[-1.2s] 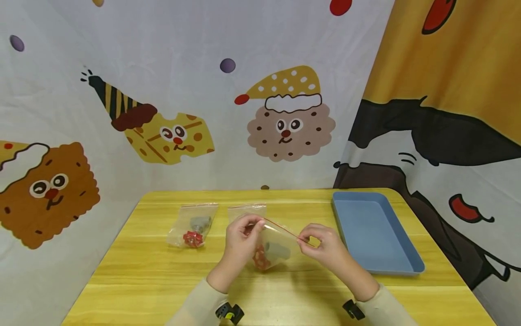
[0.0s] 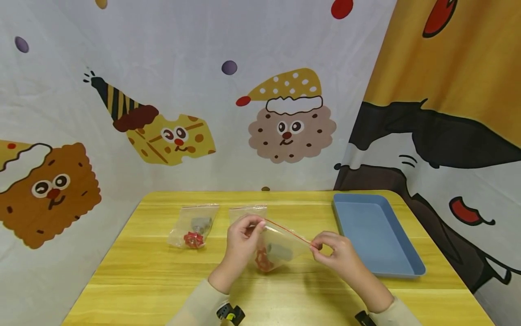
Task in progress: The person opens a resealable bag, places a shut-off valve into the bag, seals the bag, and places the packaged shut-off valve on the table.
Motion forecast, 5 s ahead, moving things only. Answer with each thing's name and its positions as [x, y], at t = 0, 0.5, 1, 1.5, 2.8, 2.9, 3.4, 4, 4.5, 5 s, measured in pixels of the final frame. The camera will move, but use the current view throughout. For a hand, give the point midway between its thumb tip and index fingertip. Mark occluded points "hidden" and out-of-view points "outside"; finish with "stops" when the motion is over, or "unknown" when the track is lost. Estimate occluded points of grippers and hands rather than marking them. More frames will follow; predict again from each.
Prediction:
clear resealable bag with red zip strip: [281, 247] [281, 247] [281, 247] [287, 247] [303, 236] [304, 234] [306, 230] stops
gray shut-off valve with red handwheel: [273, 256] [273, 256] [273, 256] [277, 257] [295, 247] [296, 244] [298, 242] stops
left hand: [267, 224] [267, 224] [269, 223] [279, 225] [300, 214] [302, 213] [307, 207] [310, 216] [310, 217] [297, 242]
right hand: [313, 251] [315, 253] [316, 253] [323, 247] [415, 249] stops

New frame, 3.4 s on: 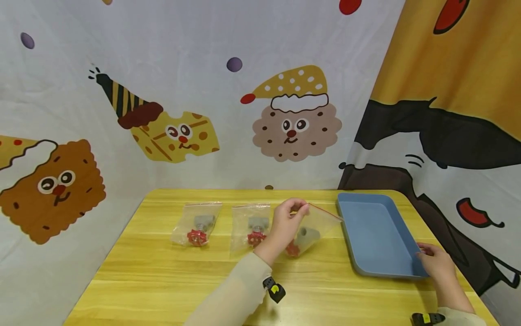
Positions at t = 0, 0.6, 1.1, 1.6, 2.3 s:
clear resealable bag with red zip strip: [310, 230] [314, 232] [313, 231] [311, 229] [297, 227]
gray shut-off valve with red handwheel: [302, 242] [305, 241] [306, 240] [303, 238] [303, 231]
left hand: [312, 207] [315, 215] [314, 217] [301, 242] [299, 235]

